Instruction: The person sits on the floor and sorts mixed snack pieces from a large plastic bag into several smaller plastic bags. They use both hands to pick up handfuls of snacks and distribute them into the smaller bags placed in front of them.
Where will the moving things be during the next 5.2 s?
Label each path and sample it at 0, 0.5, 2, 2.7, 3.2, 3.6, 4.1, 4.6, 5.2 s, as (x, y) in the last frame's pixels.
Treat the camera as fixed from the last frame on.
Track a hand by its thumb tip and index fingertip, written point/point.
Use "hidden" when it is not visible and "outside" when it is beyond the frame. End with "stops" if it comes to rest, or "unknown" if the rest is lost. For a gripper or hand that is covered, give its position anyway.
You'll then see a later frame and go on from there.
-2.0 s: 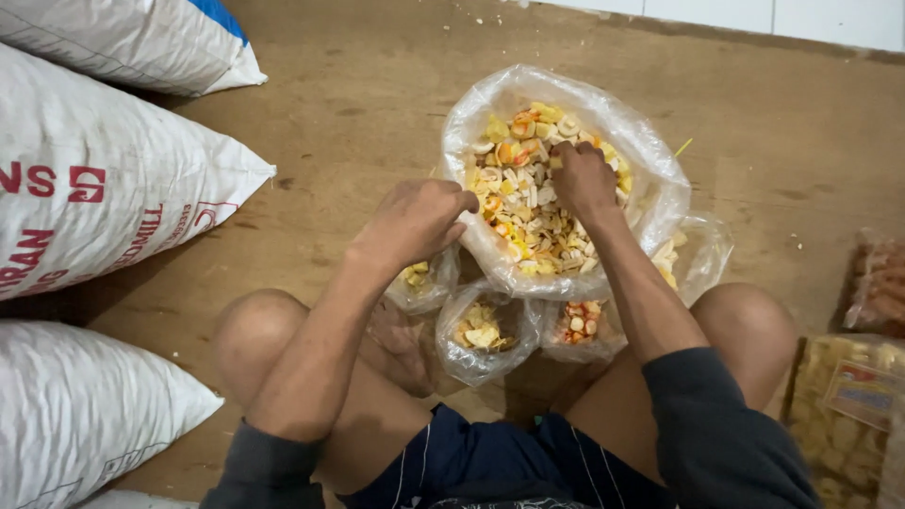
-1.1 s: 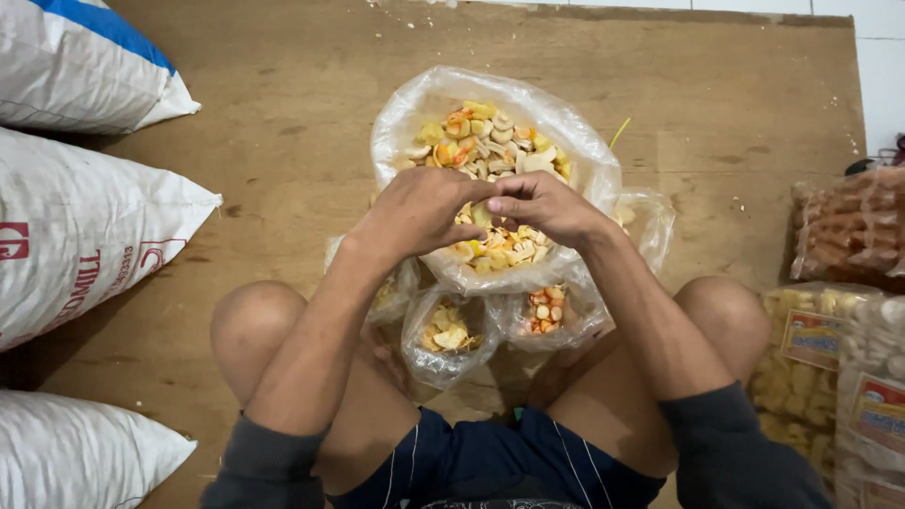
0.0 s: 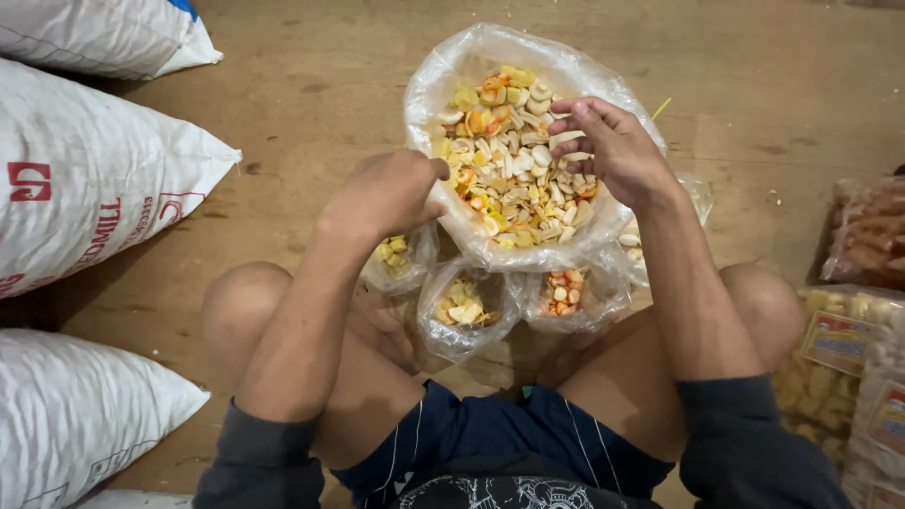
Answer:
white cracker piece: hidden hidden (525, 175) (587, 180) (603, 158) (597, 142) (683, 183) hidden hidden
left hand: (440, 215)/(438, 180) (477, 202)/(478, 175) (513, 198)/(514, 167) (573, 218)/(559, 202) (591, 192)/(609, 143) (609, 172)/(598, 120) (652, 226)/(693, 162) (626, 184)/(648, 142) (545, 161)/(556, 119)
right hand: (572, 105)/(551, 112) (550, 176)/(548, 154) (517, 192)/(533, 175) (580, 198)/(595, 164) (580, 175)/(597, 131) (606, 156)/(604, 122) (669, 204)/(665, 173) (710, 226)/(724, 201) (585, 191)/(586, 169)

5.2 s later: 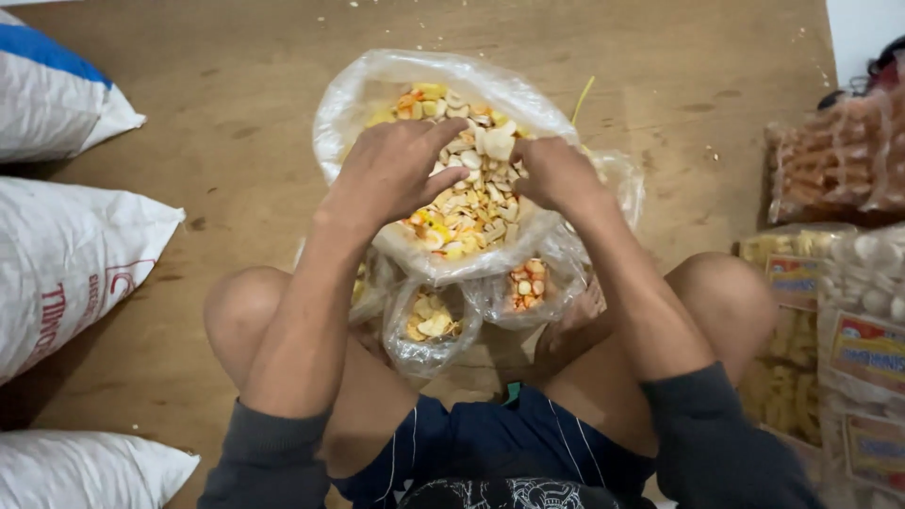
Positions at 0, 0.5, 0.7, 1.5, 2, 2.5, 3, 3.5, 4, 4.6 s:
small white cracker piece: hidden hidden hidden (534, 135) (630, 162) (609, 152) hidden hidden hidden hidden
round white cracker: hidden hidden hidden hidden hidden hidden hidden hidden (478, 167) (596, 171)
left hand: (459, 174)/(461, 131) (433, 182)/(426, 143) (425, 187)/(420, 147) (507, 161)/(508, 138) (557, 203)/(585, 170) (514, 172)/(533, 125) (446, 166)/(455, 112) (408, 157)/(411, 111) (463, 169)/(459, 157) (538, 178)/(533, 173)
right hand: (517, 189)/(515, 167) (456, 191)/(450, 168) (456, 189)/(458, 177) (525, 145)/(532, 134) (628, 175)/(634, 157) (587, 166)/(588, 145) (492, 170)/(475, 159) (480, 179)/(466, 171) (483, 178)/(479, 163) (599, 178)/(598, 154)

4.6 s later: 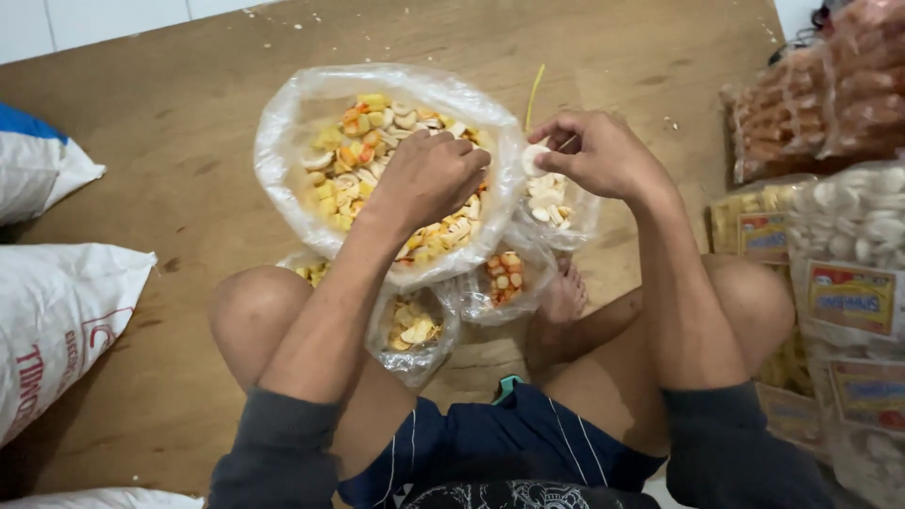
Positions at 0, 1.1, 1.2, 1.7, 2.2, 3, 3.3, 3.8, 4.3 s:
large white cracker: (444, 143) (444, 143) (444, 143) (441, 154) (438, 165) (569, 174) (568, 192) hidden hidden
left hand: (479, 173)/(474, 169) (392, 175)/(393, 155) (393, 186)/(393, 169) (358, 198)/(357, 189) (391, 190)/(386, 184) (518, 226)/(531, 171) (504, 208)/(520, 150) (412, 219)/(410, 152) (365, 222)/(363, 161)
right hand: (538, 165)/(534, 142) (443, 211)/(431, 197) (433, 204)/(419, 189) (437, 175)/(427, 157) (443, 179)/(430, 171) (576, 182)/(562, 160) (579, 176)/(572, 150) (468, 195)/(455, 184) (453, 187)/(447, 188)

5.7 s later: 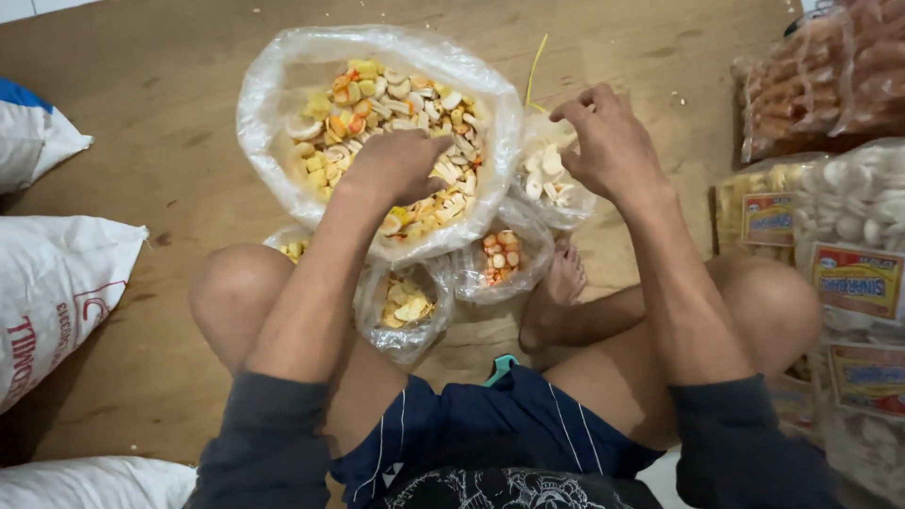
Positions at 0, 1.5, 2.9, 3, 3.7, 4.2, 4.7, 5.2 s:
thin white cracker piece: hidden (426, 141) (510, 135) (557, 162) (557, 162) hidden hidden hidden
curved white cracker piece: hidden hidden hidden hidden hidden (453, 160) (494, 154) hidden
left hand: (442, 189)/(445, 151) (424, 162)/(413, 149) (403, 188)/(399, 184) (398, 186)/(395, 189) (404, 185)/(397, 182) (453, 169)/(454, 158) (459, 160)/(459, 147) (444, 184)/(448, 184)
right hand: (572, 151)/(558, 119) (454, 159)/(436, 130) (519, 132)/(517, 108) (546, 125)/(552, 103) (575, 144)/(570, 121) (474, 177)/(455, 129) (499, 169)/(488, 139) (573, 170)/(568, 116)

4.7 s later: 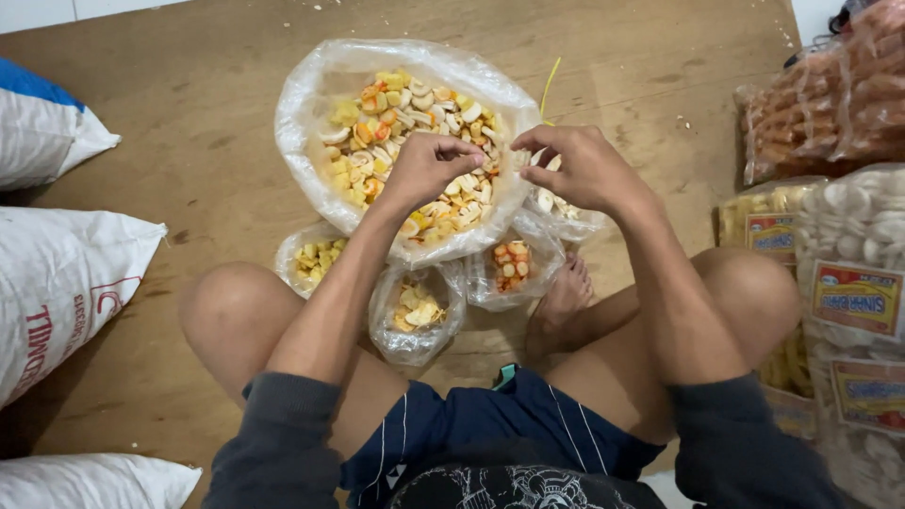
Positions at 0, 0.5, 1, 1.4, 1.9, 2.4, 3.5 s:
left hand: (485, 165)/(486, 153) (462, 192)/(466, 192) (456, 189)/(459, 191) (516, 157)/(513, 141) (548, 175)/(551, 147) (435, 127)/(423, 103) (361, 167)/(342, 154)
right hand: (525, 174)/(515, 146) (593, 179)/(588, 129) (581, 171)/(574, 121) (529, 161)/(527, 107) (580, 173)/(571, 148) (518, 156)/(506, 137) (450, 148)/(438, 143)

